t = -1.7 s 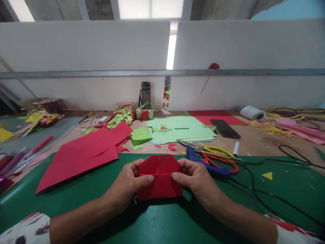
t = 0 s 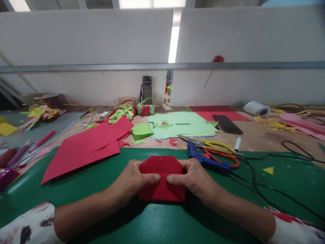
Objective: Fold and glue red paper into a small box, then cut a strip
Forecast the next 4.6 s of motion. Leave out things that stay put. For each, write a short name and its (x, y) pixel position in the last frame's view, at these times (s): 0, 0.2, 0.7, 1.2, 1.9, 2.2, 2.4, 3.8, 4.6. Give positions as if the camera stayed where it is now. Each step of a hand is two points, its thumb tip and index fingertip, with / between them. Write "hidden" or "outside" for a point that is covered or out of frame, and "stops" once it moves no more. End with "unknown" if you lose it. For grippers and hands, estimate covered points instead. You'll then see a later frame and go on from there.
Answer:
folded red paper box with flap: (161, 180) (162, 186) (161, 186) (160, 194) (158, 195) (159, 194) (161, 196) (160, 192) (155, 191)
left hand: (164, 179)/(160, 179) (163, 181)/(161, 179) (150, 178)/(152, 181) (148, 176)/(154, 182) (144, 184)/(148, 184) (141, 179)/(142, 182) (148, 185)/(153, 181) (155, 223)/(145, 195) (145, 190)/(141, 198)
right hand: (166, 181)/(165, 177) (167, 183)/(167, 183) (173, 177)/(174, 183) (173, 177)/(167, 182) (175, 189)/(164, 182) (172, 185)/(159, 181) (171, 187)/(157, 181) (173, 196)/(176, 193) (172, 196)/(167, 196)

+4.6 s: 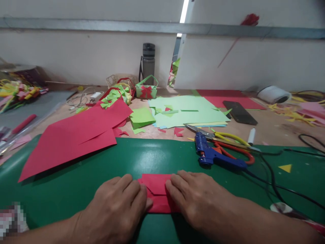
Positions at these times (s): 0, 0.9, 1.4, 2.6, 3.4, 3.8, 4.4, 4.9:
folded red paper box with flap: (159, 194) (165, 189) (163, 184) (157, 176) (160, 178) (162, 182) (162, 185) (160, 186)
left hand: (149, 198)/(143, 203) (142, 177)/(147, 167) (144, 180)/(149, 162) (153, 171)/(149, 170) (145, 165)/(144, 168) (141, 167)/(144, 172) (143, 166)/(144, 176) (144, 177)/(140, 186)
right hand: (178, 197)/(172, 197) (181, 170)/(167, 159) (180, 164)/(169, 155) (178, 171)/(172, 152) (179, 167)/(173, 166) (181, 169)/(186, 178) (179, 171)/(180, 180) (176, 182)/(172, 181)

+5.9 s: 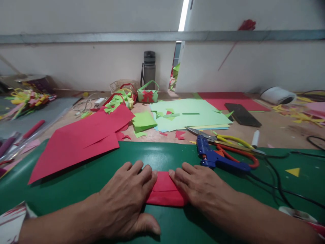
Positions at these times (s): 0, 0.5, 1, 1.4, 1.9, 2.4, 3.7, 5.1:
folded red paper box with flap: (165, 190) (163, 188) (168, 188) (166, 186) (165, 188) (164, 177) (158, 144) (151, 139)
narrow red paper sheet: (108, 124) (108, 124) (108, 124) (108, 124) (108, 124) (108, 124) (108, 124) (146, 177)
left hand: (168, 240)/(156, 183) (159, 231)/(148, 189) (177, 232)/(165, 179) (168, 224)/(154, 184) (147, 191)/(144, 169) (155, 169)/(152, 176) (145, 129)/(151, 131) (175, 208)/(172, 212)
right hand: (182, 186)/(173, 182) (194, 183)/(184, 184) (182, 183)/(174, 180) (186, 184)/(182, 183) (200, 184)/(185, 171) (187, 182)/(181, 152) (190, 174)/(186, 148) (176, 167)/(166, 162)

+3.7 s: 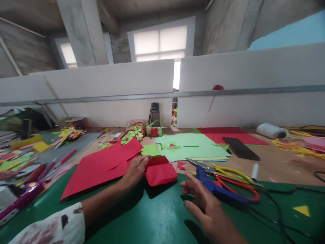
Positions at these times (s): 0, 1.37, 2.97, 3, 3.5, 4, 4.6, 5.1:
folded red paper box with flap: (160, 171) (155, 167) stops
narrow red paper sheet: (122, 153) (148, 201) (165, 214) (165, 214) (167, 217) (169, 222) (165, 216) (164, 214)
left hand: (150, 157)/(155, 160) (171, 226)/(170, 234) (136, 207)/(137, 184) (136, 208)/(137, 184) (132, 209)/(134, 182) (133, 207)/(136, 190) (135, 204)/(136, 204) (131, 207)/(136, 209)
right hand: (186, 198)/(183, 175) (173, 189)/(165, 185) (196, 208)/(189, 202) (196, 208)/(189, 202) (196, 218)/(193, 209) unknown

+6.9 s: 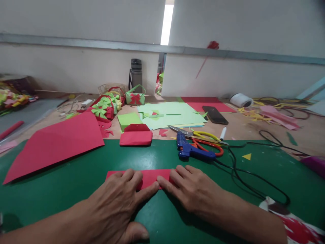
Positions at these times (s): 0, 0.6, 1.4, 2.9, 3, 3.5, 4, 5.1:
narrow red paper sheet: (149, 180) (150, 180) (153, 182) (146, 179) (146, 180) (145, 164) (139, 168) (151, 173)
left hand: (156, 242)/(161, 184) outside/(163, 190) outside/(176, 184) (84, 220)/(98, 195) (92, 208)/(97, 193) (163, 195)/(162, 180) (145, 180)/(147, 186) (150, 183)/(155, 168)
right hand: (172, 189)/(161, 180) (181, 195)/(164, 188) (206, 193)/(189, 187) (192, 185)/(176, 188) (191, 187)/(176, 187) (180, 185)/(177, 186) (169, 182)/(164, 172) (171, 181)/(165, 177)

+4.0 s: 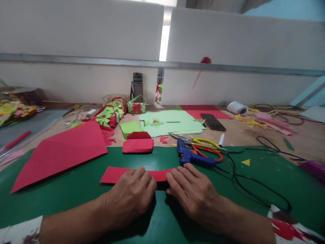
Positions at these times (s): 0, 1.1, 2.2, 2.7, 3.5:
narrow red paper sheet: (141, 174) (153, 179) (145, 172) (139, 174) (133, 176)
knife with yellowish handle: (201, 146) (201, 146) (201, 146) (200, 146) (181, 169)
left hand: (147, 187)/(149, 193) (153, 188)/(157, 173) (142, 180)/(155, 171) (148, 187)/(152, 173) (132, 185)/(132, 181)
right hand: (171, 187)/(165, 178) (172, 186)/(166, 183) (199, 162)/(193, 156) (207, 151)/(206, 144) (197, 170)/(190, 173)

